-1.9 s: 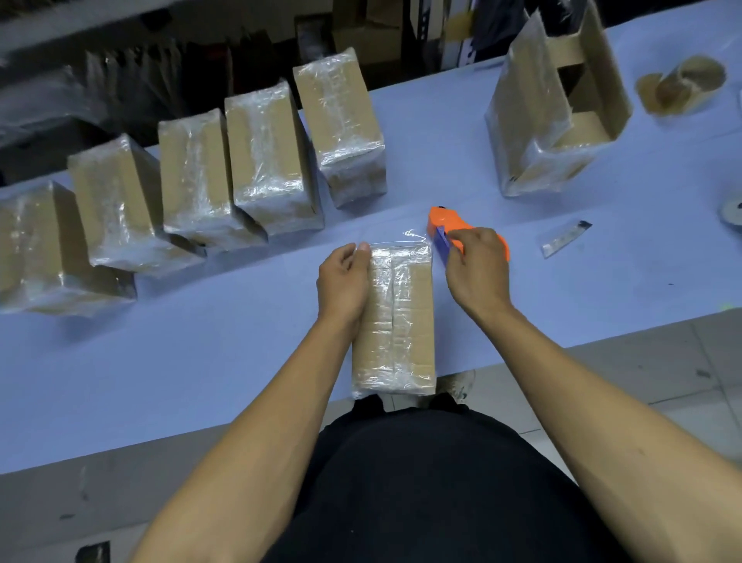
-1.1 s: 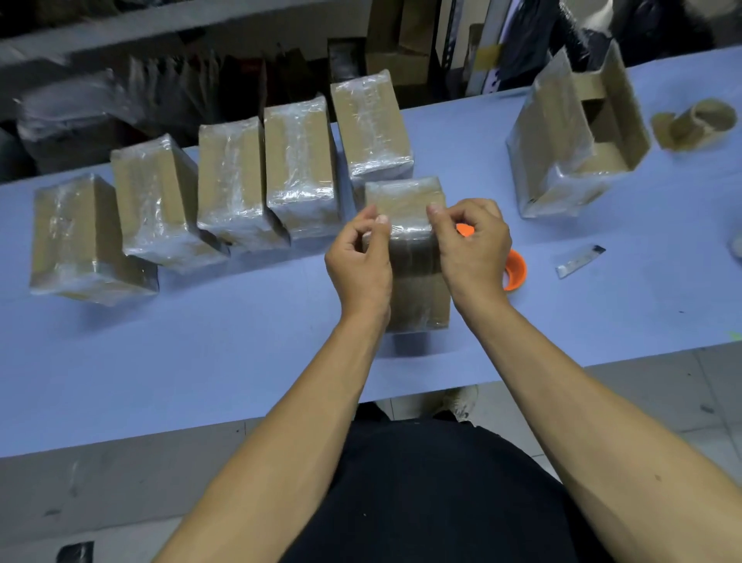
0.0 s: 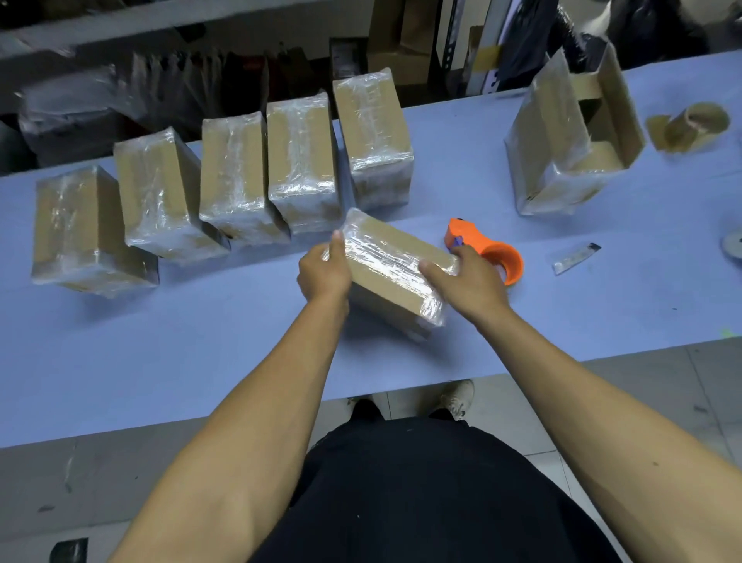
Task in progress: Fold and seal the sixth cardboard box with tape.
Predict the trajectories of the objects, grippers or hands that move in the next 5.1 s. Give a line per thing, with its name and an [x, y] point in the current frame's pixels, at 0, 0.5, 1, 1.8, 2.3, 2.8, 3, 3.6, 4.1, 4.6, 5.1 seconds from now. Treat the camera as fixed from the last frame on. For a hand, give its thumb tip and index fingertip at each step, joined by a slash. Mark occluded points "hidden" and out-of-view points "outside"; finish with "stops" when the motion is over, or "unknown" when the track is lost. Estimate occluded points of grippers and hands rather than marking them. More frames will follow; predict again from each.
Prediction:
taped cardboard box: [394, 274] [387, 272] [393, 300] [389, 301] [387, 307] [387, 307] [387, 307] [387, 307] [391, 302] stops
orange and blue tape dispenser: [486, 252] [486, 252] [486, 252] [465, 229] [445, 174] [430, 183] [421, 187] [450, 231] [456, 237] [472, 240] [469, 244]
left hand: [337, 228]/[347, 252] [351, 256]/[327, 264] [378, 273]/[374, 260] [388, 250]/[373, 245] [378, 161]/[388, 178] [377, 171]/[389, 190] [367, 193]/[383, 201] [333, 245]/[346, 251] [368, 214]/[375, 249] [388, 229]/[379, 255] [389, 232]/[381, 254]
right hand: [422, 264]/[449, 256] [433, 246]/[451, 244] [410, 241]/[425, 228] [480, 247]/[484, 225] [440, 200]/[472, 172] [427, 212]/[454, 176] [425, 216]/[446, 179] [454, 256]/[468, 226] [456, 263]/[473, 235] [465, 267]/[476, 241] [488, 265]/[489, 244]

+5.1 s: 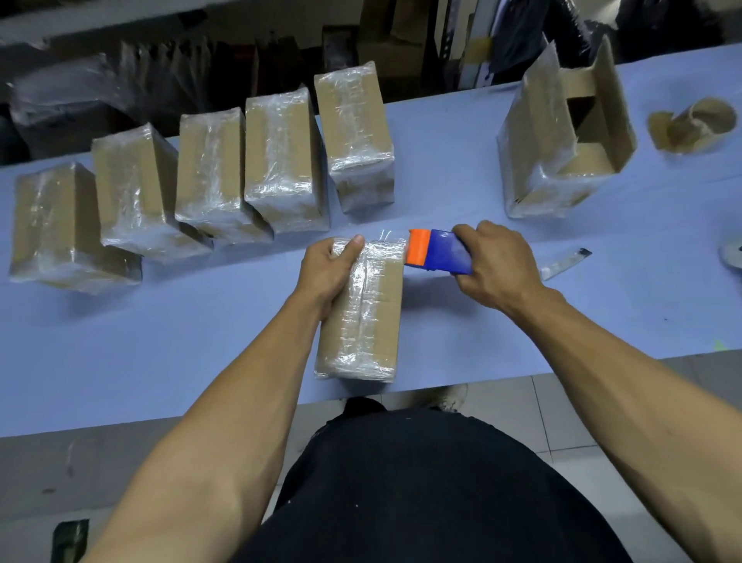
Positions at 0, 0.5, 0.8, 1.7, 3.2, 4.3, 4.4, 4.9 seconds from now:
taped cardboard box: [361, 309] [367, 310] [374, 318] [342, 282] [362, 220] [477, 108] [465, 107] [441, 119]
orange and blue tape dispenser: [443, 252] [437, 252] [453, 231] [443, 269] stops
left hand: [364, 236]/[356, 258] [364, 237]/[357, 263] [362, 240]/[347, 245] [314, 237]/[312, 238] [337, 253]/[342, 234] [443, 129]/[457, 138] [438, 123]/[452, 133] [430, 129]/[435, 131]
right hand: [466, 272]/[468, 250] [441, 265]/[436, 242] [442, 271]/[463, 220] [371, 223]/[366, 226] [385, 241]/[372, 241] [506, 113]/[487, 138] [496, 114]/[479, 129] [473, 122]/[468, 121]

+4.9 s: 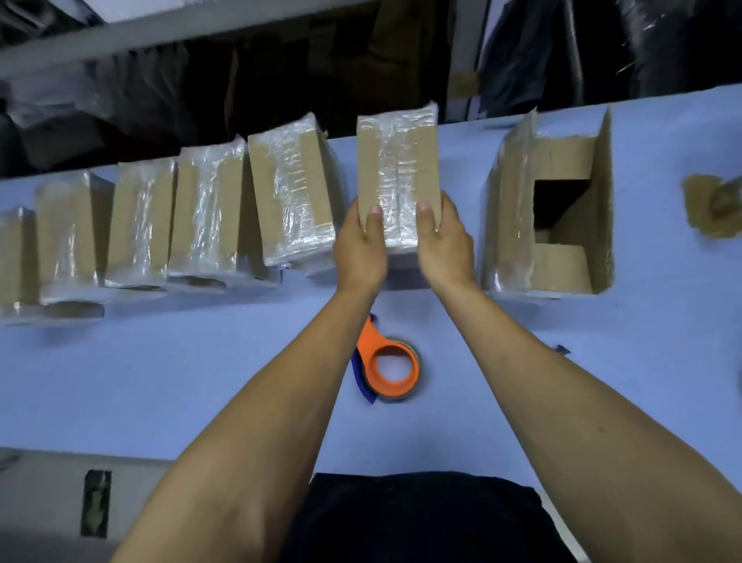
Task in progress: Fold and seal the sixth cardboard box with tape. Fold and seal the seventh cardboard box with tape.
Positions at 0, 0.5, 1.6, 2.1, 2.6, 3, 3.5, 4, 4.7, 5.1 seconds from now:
taped cardboard box: [548, 209] [548, 209] [549, 218] [555, 269] [396, 425] [270, 455] [182, 440] [177, 435] [228, 415] [213, 442]
orange and blue tape dispenser: [384, 361] [384, 361] [384, 361] [384, 361] [384, 361] [384, 361] [384, 361] [372, 352] [350, 331] [248, 374]
left hand: [372, 209]/[380, 209] [405, 203]/[392, 171] [541, 234]/[517, 210] [560, 307]/[536, 254] [354, 415]/[344, 332] [239, 394]/[239, 369] [177, 394]/[174, 363] [180, 394]/[173, 349] [233, 350]/[220, 321] [187, 346]/[185, 330]
right hand: [426, 203]/[428, 192] [449, 198]/[467, 168] [556, 230]/[562, 208] [560, 276]/[566, 247] [463, 390]/[498, 398] [342, 416]/[389, 401] [248, 397]/[279, 390] [337, 384]/[373, 365] [332, 379]/[367, 351] [237, 423]/[252, 370]

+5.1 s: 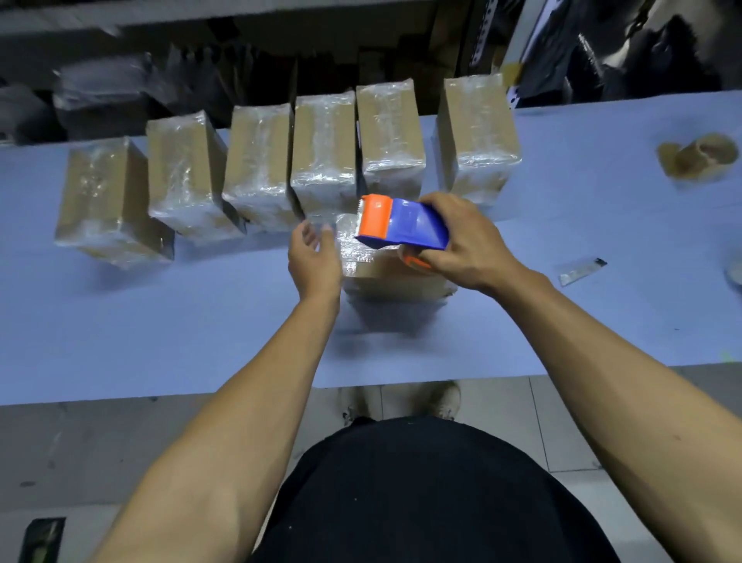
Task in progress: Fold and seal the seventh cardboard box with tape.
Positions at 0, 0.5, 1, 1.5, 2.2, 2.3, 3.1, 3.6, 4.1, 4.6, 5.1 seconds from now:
taped cardboard box: [394, 262] [394, 262] [394, 262] [394, 262] [415, 250] [415, 249] [428, 245] [431, 284] [435, 300] stops
orange and blue tape dispenser: [403, 226] [405, 229] [414, 236] [405, 235] [511, 250] [511, 251] [512, 267] [501, 258] [489, 199] [479, 205] [506, 237]
left hand: [326, 228]/[314, 223] [364, 219]/[372, 228] [306, 243]/[317, 255] [334, 260]/[328, 265] [353, 221]/[361, 246] [359, 223]/[351, 221] [461, 235]/[444, 215] [450, 229]/[426, 212] [427, 183]/[427, 195] [429, 186]/[438, 210] [414, 232]/[413, 257]
right hand: [407, 255]/[415, 215] [408, 256]/[419, 217] [423, 257]/[428, 229] [406, 252]/[417, 227] [520, 272]/[528, 247] [517, 273]/[525, 249] [523, 284]/[527, 260] [519, 275]/[518, 252] [487, 225]/[503, 185] [483, 232]/[492, 189] [507, 261]/[517, 225]

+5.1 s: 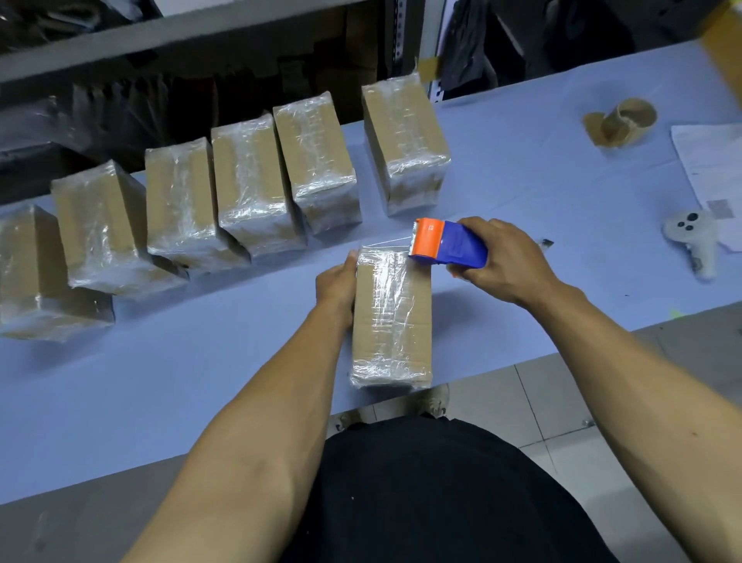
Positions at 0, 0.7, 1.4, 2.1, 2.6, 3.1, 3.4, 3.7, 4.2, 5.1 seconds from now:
taped cardboard box: [392, 317] [393, 316] [403, 325] [389, 321] [351, 299] [350, 295] [358, 291] [346, 306] [347, 285] [360, 322]
orange and blue tape dispenser: [449, 244] [492, 256] [466, 237] [456, 264] [456, 264] [456, 264] [456, 264] [456, 264] [456, 264] [450, 258]
left hand: [359, 252]/[361, 278] [391, 240]/[386, 262] [387, 245]/[382, 265] [348, 252]/[351, 252] [318, 245]/[314, 244] [329, 228]/[339, 230] [308, 239]/[316, 254] [314, 271]/[310, 267] [317, 278]/[281, 263] [357, 275]/[338, 239]
right hand: [453, 268]/[456, 230] [494, 281]/[497, 247] [466, 275]/[479, 224] [397, 246]/[394, 244] [362, 232]/[372, 248] [367, 216]/[364, 229] [370, 271]/[378, 252] [368, 292]/[371, 284] [386, 264]/[399, 246] [426, 257]/[448, 250]

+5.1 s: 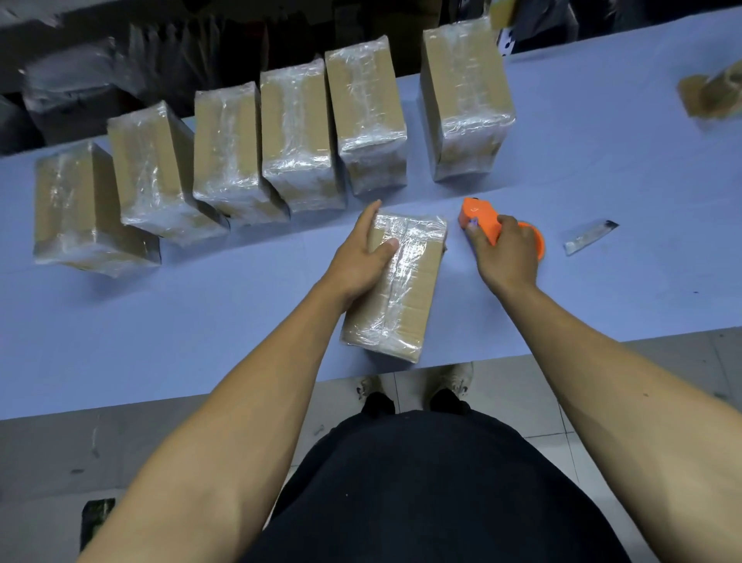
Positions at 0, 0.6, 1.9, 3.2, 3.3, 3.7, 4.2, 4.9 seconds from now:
taped cardboard box: [395, 287] [401, 303] [397, 306] [399, 305] [399, 305] [403, 306] [397, 304] [408, 301]
orange and blue tape dispenser: [499, 230] [486, 186] [469, 214] [456, 234] [457, 235] [462, 235] [496, 240] [492, 229]
left hand: [396, 239]/[380, 200] [397, 233]/[385, 193] [353, 194]/[355, 230] [366, 221]/[383, 243] [373, 223]/[389, 247] [396, 212]/[401, 240] [388, 229]/[394, 246] [401, 227]/[406, 237]
right hand: [471, 227]/[496, 223] [463, 221]/[507, 186] [474, 245]/[494, 217] [456, 261]/[474, 234] [455, 262]/[475, 233] [462, 261]/[481, 232] [496, 268]/[513, 239] [514, 241]/[512, 215]

